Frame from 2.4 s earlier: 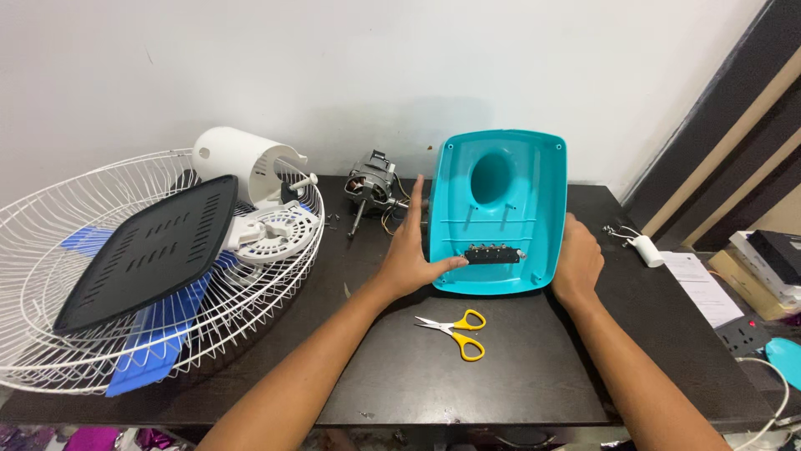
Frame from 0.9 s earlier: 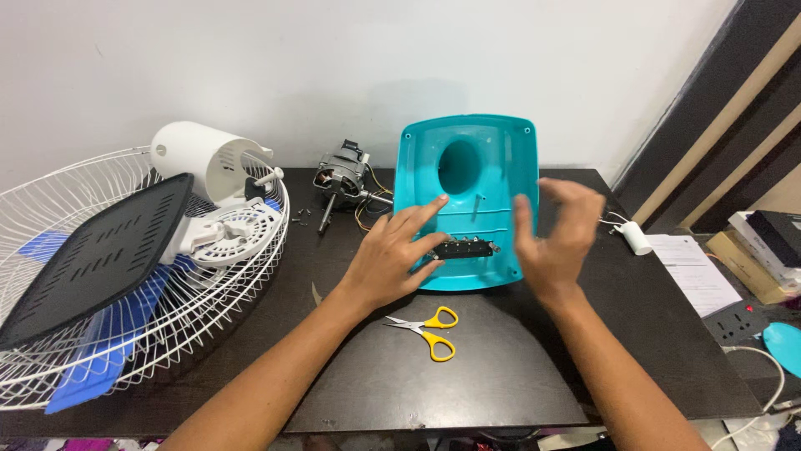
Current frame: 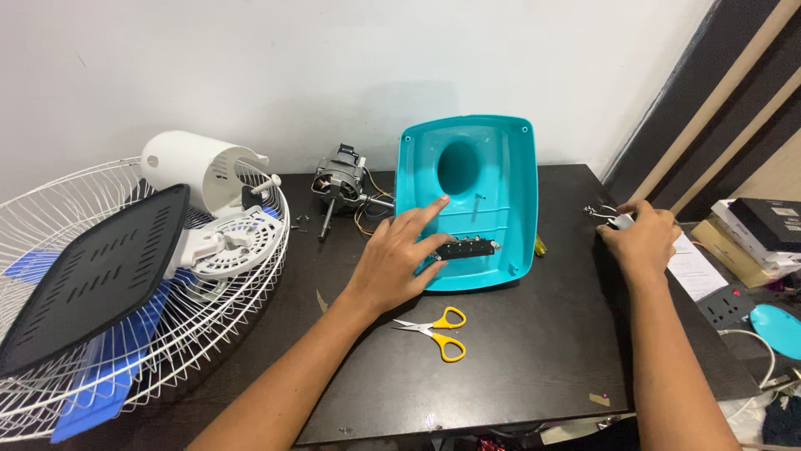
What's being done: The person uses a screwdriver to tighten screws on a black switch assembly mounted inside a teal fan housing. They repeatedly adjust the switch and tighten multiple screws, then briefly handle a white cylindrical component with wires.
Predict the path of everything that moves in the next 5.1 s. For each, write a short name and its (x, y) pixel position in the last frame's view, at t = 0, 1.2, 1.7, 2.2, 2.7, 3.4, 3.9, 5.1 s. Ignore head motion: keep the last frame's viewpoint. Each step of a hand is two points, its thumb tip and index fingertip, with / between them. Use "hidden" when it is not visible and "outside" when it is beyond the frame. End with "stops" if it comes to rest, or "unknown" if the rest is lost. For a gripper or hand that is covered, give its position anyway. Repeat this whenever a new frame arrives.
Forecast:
teal fan housing: (466, 203) (468, 202) (467, 202) (470, 203) (468, 204) (476, 202) (440, 201) (463, 200)
white cylindrical capacitor with wires: (626, 224) (626, 228) (612, 240) (599, 252) (590, 253) (564, 212) (527, 232) (489, 258)
left hand: (442, 266)/(446, 243) (442, 266)/(446, 244) (443, 266)/(447, 243) (443, 266)/(447, 242) (444, 268)/(447, 244) (460, 256)/(453, 235) (465, 265)/(467, 236) (471, 268)/(472, 207)
right hand: (600, 232)/(622, 213) (607, 233)/(614, 223) (600, 240)/(608, 230) (589, 244)/(594, 228) (579, 240)/(582, 223) (557, 194)/(560, 178) (501, 217)/(505, 203) (473, 243)/(497, 203)

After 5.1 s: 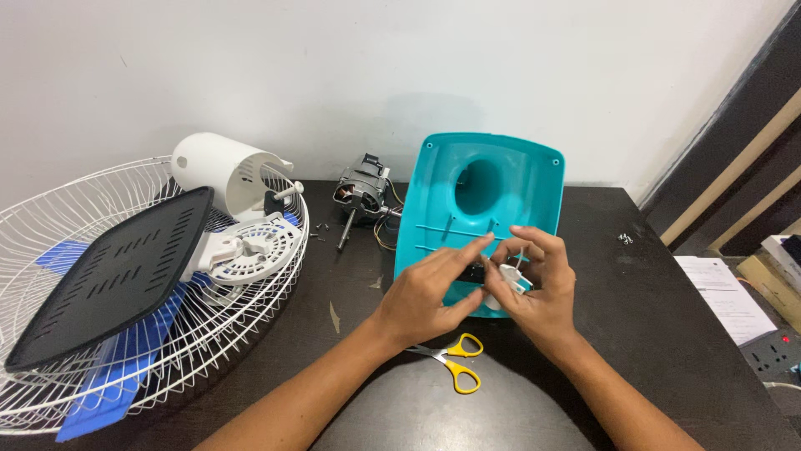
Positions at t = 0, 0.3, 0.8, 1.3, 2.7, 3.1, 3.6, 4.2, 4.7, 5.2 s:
white cylindrical capacitor with wires: (503, 286) (507, 287) (478, 277) (450, 251) (441, 235) (443, 235) (446, 245) (458, 238) (454, 242) (451, 242)
left hand: (483, 295)/(488, 231) (490, 309)/(483, 227) (480, 294)/(481, 259) (461, 256)/(449, 225) (458, 254)/(446, 210) (460, 256)/(435, 213) (462, 267)/(439, 220) (474, 259)/(452, 215) (469, 264)/(451, 218) (465, 264)/(450, 217)
right hand: (488, 267)/(515, 229) (487, 268)/(514, 226) (498, 265)/(534, 222) (518, 248)/(536, 222) (515, 251)/(527, 221) (514, 249)/(527, 215) (518, 242)/(523, 214) (512, 245)/(518, 215) (506, 246)/(512, 217) (473, 225)/(482, 187)

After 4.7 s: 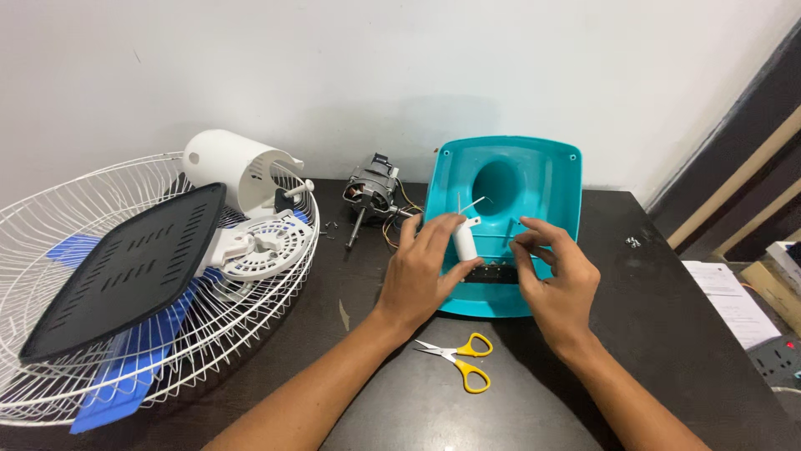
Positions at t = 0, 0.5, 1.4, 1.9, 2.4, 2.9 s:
right hand: (517, 246)/(523, 217) (483, 225)/(493, 187) (477, 226)/(485, 198) (473, 229)/(483, 193) (478, 234)/(493, 190) (573, 243)/(594, 232)

